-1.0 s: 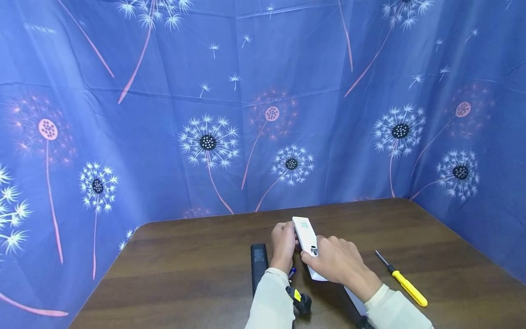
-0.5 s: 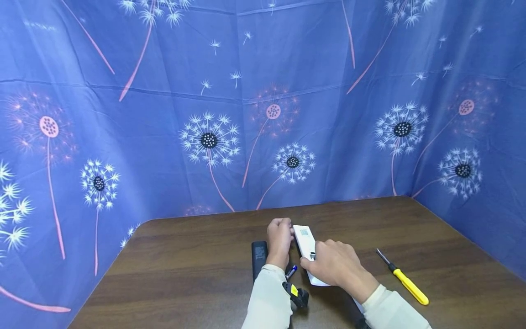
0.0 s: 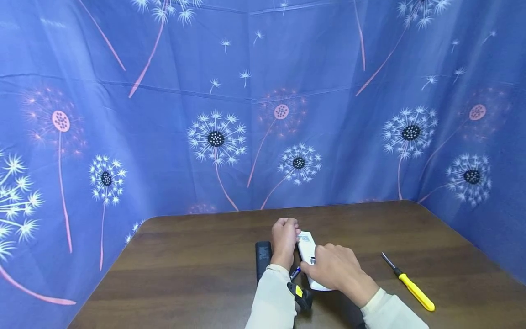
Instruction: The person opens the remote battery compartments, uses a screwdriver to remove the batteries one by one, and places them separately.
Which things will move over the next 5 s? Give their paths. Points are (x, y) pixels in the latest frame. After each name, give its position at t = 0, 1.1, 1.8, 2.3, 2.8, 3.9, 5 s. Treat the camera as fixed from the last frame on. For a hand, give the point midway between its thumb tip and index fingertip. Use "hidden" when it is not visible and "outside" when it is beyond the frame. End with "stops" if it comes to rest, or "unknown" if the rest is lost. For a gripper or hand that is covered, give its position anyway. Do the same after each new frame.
white remote control: (311, 260) (315, 269) (314, 273) (317, 272) (318, 277) (311, 257) (311, 257)
left hand: (302, 223) (311, 228) (311, 227) (312, 227) (311, 230) (293, 233) (274, 255)
right hand: (317, 269) (321, 286) (320, 290) (323, 286) (322, 278) (305, 284) (285, 300)

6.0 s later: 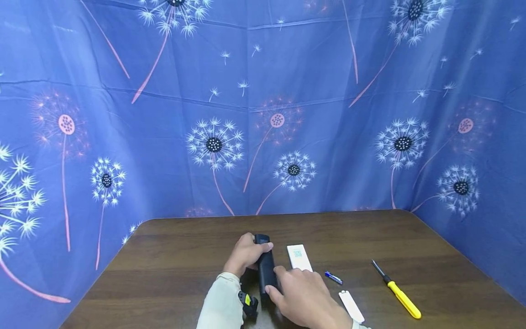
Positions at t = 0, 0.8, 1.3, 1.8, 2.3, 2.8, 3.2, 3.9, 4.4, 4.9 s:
black remote control: (265, 263) (269, 252) (261, 248) (249, 239) (254, 242) stops
black battery cover: (268, 279) (273, 269) (270, 269) (265, 259) (263, 262) stops
left hand: (270, 247) (278, 233) (274, 222) (257, 219) (265, 220) (264, 221) (264, 220) (261, 222) stops
right hand: (276, 289) (274, 269) (274, 265) (265, 256) (273, 233) (269, 235) (268, 236) (267, 234) (265, 238) (266, 239)

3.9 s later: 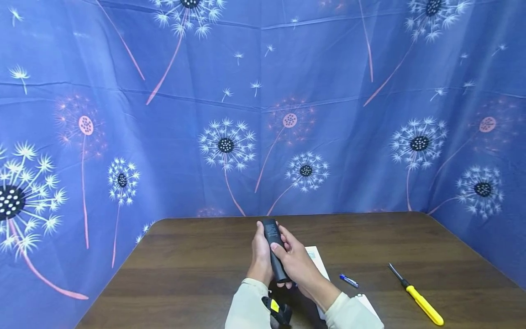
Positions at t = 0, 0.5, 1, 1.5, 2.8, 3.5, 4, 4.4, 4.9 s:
right hand: (281, 235) (279, 239) (279, 240) (273, 244) (281, 246) stops

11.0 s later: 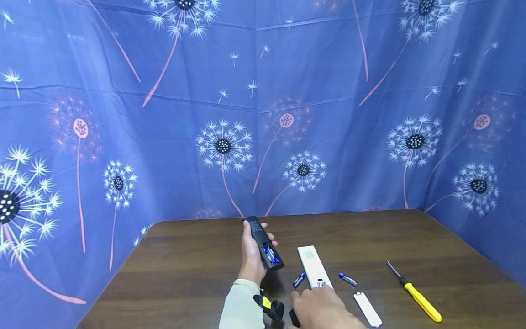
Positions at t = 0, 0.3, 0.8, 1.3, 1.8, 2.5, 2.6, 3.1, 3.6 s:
right hand: (300, 325) (305, 325) (304, 325) (295, 318) (298, 310) (322, 301) (329, 299) (355, 293) (377, 289)

